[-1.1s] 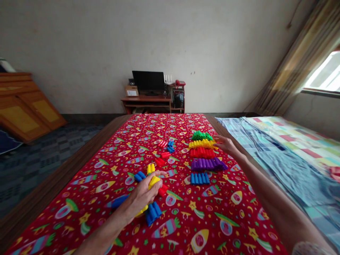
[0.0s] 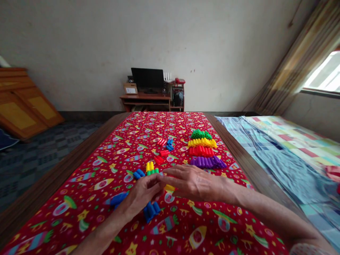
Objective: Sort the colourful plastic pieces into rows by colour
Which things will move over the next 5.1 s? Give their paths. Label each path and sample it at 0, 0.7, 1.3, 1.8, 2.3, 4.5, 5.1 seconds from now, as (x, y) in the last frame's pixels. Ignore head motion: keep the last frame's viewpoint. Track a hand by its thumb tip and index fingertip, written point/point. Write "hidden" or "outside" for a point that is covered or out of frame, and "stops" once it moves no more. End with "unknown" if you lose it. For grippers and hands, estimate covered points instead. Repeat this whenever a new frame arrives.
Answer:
yellow plastic piece: (169, 188) (211, 134) (212, 140) (211, 144) hidden hidden hidden
yellow plastic piece: (150, 166) (150, 166) (152, 167) (142, 167) (158, 180) hidden hidden
yellow plastic pieces: (140, 205) (140, 205) (140, 205) (140, 205) (140, 205) (139, 201) (138, 193)
red plastic piece: (164, 153) (164, 153) (164, 153) (164, 153) (164, 153) (163, 155) (171, 155)
blue plastic piece: hidden (148, 191) (148, 191) (148, 191) (148, 191) (149, 192) (153, 176)
left hand: (166, 182)/(165, 187) (150, 168)/(153, 167) (145, 174)/(155, 165) (148, 165)/(145, 158) (158, 171)/(157, 159) (153, 204)/(158, 180) (161, 174)/(162, 164)
right hand: (172, 191)/(163, 184) (206, 139)/(205, 133) (209, 143)/(208, 137) (207, 138)/(204, 136) (157, 183)/(154, 176) (168, 158)/(164, 158) (167, 160)/(164, 150)

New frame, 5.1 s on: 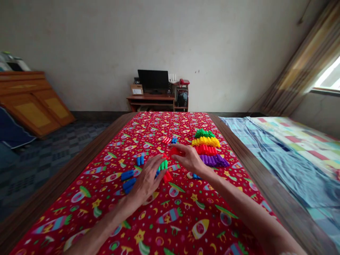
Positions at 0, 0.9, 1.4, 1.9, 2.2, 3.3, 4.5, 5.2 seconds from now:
yellow plastic pieces: (145, 184) (144, 176) stops
red plastic piece: (176, 151) (190, 147) (222, 150) (220, 151) (220, 150) hidden hidden hidden
red plastic piece: (167, 177) (167, 177) (168, 177) (171, 170) (174, 169) (180, 167) (219, 148) hidden
blue plastic piece: (158, 170) (153, 164) stops
left hand: (166, 169)/(167, 160) (172, 157)/(175, 168) (160, 182)/(169, 173) (170, 174)/(173, 169) (172, 173)/(175, 168) (177, 167)/(178, 167) (169, 164)/(172, 166) (164, 162)/(163, 157)
right hand: (172, 156)/(169, 147) (192, 151)/(183, 143) (223, 153)/(218, 151) (221, 152)/(219, 152) (221, 153)/(218, 154) (178, 177)/(168, 169) (217, 145)/(214, 144) (193, 157)/(190, 159)

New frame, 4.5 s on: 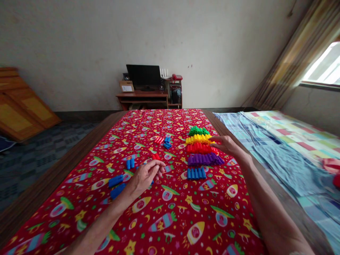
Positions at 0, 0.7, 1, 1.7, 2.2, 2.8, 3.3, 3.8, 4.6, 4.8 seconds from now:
red plastic piece: (156, 157) (152, 161) (158, 159) (209, 144) (209, 145) hidden hidden hidden hidden hidden
red plastic pieces: (159, 140) (159, 140) (159, 140) (159, 140) (160, 140) (170, 164) (173, 164) (187, 154) (201, 144) (200, 146)
left hand: (161, 167)/(165, 168) (156, 164)/(155, 159) (165, 164)/(159, 150) (158, 168)/(160, 164) (160, 145)/(163, 138) (171, 163)/(170, 158) (173, 163)/(171, 158) (170, 161)/(171, 157) (164, 161)/(167, 161) (146, 174)/(150, 166)
right hand: (211, 143)/(208, 142) (186, 158)/(183, 160) (167, 175)/(160, 165) (208, 148)/(205, 141) (207, 141)/(203, 140) (174, 166)/(169, 160) (177, 162)/(173, 162) (185, 156)/(177, 150) (201, 146)/(197, 139) (198, 143)/(193, 140)

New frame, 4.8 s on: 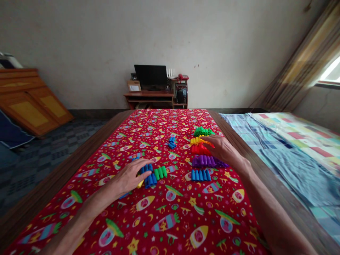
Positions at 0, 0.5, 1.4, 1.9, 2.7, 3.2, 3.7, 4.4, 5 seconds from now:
yellow plastic pieces: (141, 184) (146, 173) (163, 178) (211, 130) (216, 142) (216, 143) hidden hidden hidden
green plastic piece: (160, 173) (160, 173) (160, 173) (160, 173) (160, 173) (160, 173) (160, 173) (166, 178) (157, 177)
blue plastic piece: (151, 181) (156, 175) (156, 181) (156, 185) (156, 185) (156, 185) (156, 185) (159, 186) (158, 188)
blue plastic piece: (147, 169) (147, 169) (147, 169) (147, 169) (147, 169) (147, 169) (147, 169) (157, 174) (158, 172)
blue plastic piece: (135, 162) (135, 162) (135, 162) (135, 162) (135, 162) (135, 162) (139, 161) (156, 165) (155, 163)
left hand: (151, 173)/(154, 165) (148, 171)/(151, 163) (164, 180)/(163, 177) (149, 172)/(152, 174) (143, 174)/(148, 171) (143, 174)/(147, 172) (143, 179)/(141, 163) (159, 187)/(160, 172) (160, 177)/(158, 170)
right hand: (204, 144)/(199, 141) (175, 178)/(177, 182) (165, 185)/(160, 176) (211, 135)/(208, 126) (214, 137)/(208, 130) (211, 139)/(207, 132) (180, 166)/(174, 162) (168, 182)/(173, 176) (164, 172)/(159, 169)

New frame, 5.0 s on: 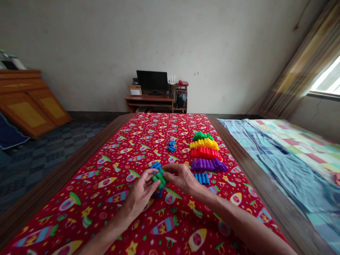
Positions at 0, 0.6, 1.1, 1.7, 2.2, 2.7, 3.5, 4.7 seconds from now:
green plastic piece: (159, 178) (190, 140) (205, 133) (204, 135) hidden hidden hidden hidden
blue plastic piece: (159, 192) (159, 192) (159, 192) (159, 192) (173, 189) (189, 187) (214, 179) (213, 180)
blue plastic pieces: (124, 184) (124, 184) (124, 184) (141, 191) (150, 184) (148, 204) (177, 192) (163, 195)
left hand: (160, 179)/(158, 172) (152, 175)/(154, 171) (150, 178)/(153, 177) (147, 177)/(153, 175) (154, 184)/(158, 176) (155, 209)/(160, 190) (174, 191)/(181, 184) (166, 195)/(168, 185)
right hand: (164, 175)/(159, 172) (191, 146)/(186, 138) (207, 134)/(204, 131) (211, 129)/(207, 125) (161, 201)/(156, 189) (192, 188)/(191, 186) (216, 183)/(223, 190) (181, 213)/(172, 197)

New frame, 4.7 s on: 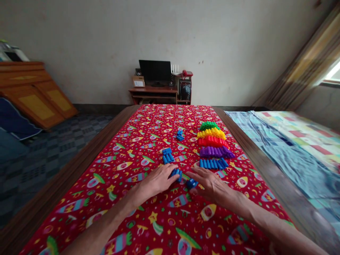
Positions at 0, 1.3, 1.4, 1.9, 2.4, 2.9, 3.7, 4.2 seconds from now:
blue plastic pieces: (177, 174) (203, 163) (204, 163) (208, 164) (207, 164) (206, 163) hidden hidden
blue plastic piece: (168, 159) (168, 159) (168, 159) (168, 159) (168, 159) (168, 159) (182, 175) (196, 180)
blue plastic piece: (167, 152) (167, 152) (167, 152) (167, 152) (167, 152) (167, 152) (183, 166) (178, 173)
left hand: (178, 176)/(179, 169) (204, 167)/(205, 157) (206, 168)/(207, 158) (211, 169)/(212, 159) (208, 168)/(209, 164) (207, 165)/(207, 159) (186, 178)/(187, 171) (180, 180)/(183, 171)

